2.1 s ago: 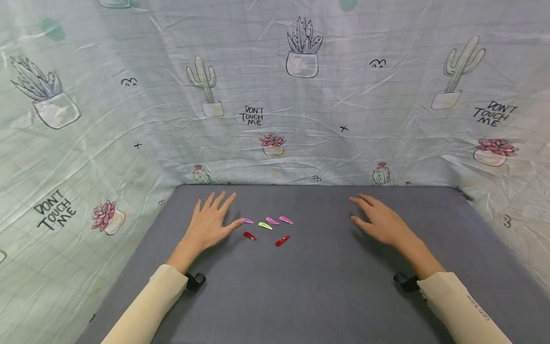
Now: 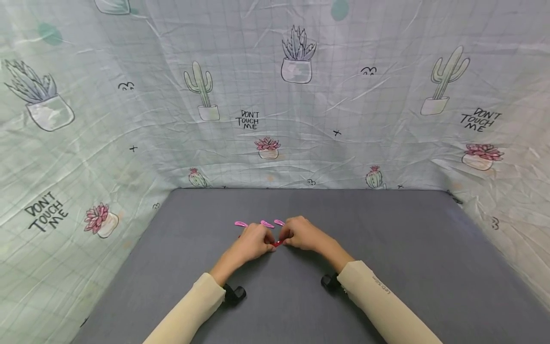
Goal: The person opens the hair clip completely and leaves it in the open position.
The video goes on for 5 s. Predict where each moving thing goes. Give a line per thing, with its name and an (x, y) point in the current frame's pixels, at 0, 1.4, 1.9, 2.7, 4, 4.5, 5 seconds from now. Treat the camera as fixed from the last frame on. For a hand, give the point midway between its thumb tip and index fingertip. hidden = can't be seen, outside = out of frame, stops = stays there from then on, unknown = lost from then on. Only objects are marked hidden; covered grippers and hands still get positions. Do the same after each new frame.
red snap hair clip: (278, 244) (290, 236) (297, 237) stops
left hand: (274, 248) (284, 239) (291, 239) (292, 238) (290, 240) stops
right hand: (280, 243) (292, 240) (301, 239) (304, 241) stops

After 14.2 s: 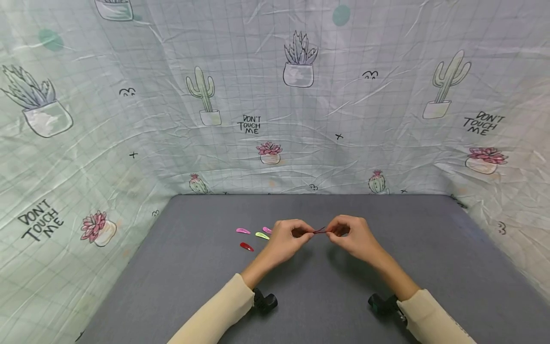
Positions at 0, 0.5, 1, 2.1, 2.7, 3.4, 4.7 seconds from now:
red snap hair clip: (320, 231) (335, 226) (338, 221) (338, 226) stops
left hand: (313, 235) (328, 227) (332, 223) (330, 227) (320, 225) (274, 230) (240, 243)
right hand: (326, 235) (341, 229) (344, 225) (343, 228) (336, 220) (290, 232) (247, 251)

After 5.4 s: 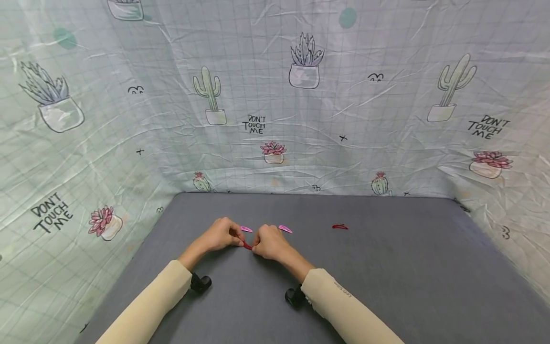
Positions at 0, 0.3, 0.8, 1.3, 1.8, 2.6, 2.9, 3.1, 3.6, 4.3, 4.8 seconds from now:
red snap hair clip: (247, 246) (248, 245) (256, 237) (280, 236) (299, 243) (309, 246) stops
left hand: (240, 244) (240, 243) (248, 238) (271, 237) (292, 243) (302, 247) stops
right hand: (251, 252) (251, 250) (261, 242) (286, 239) (306, 246) (316, 250) (313, 250) stops

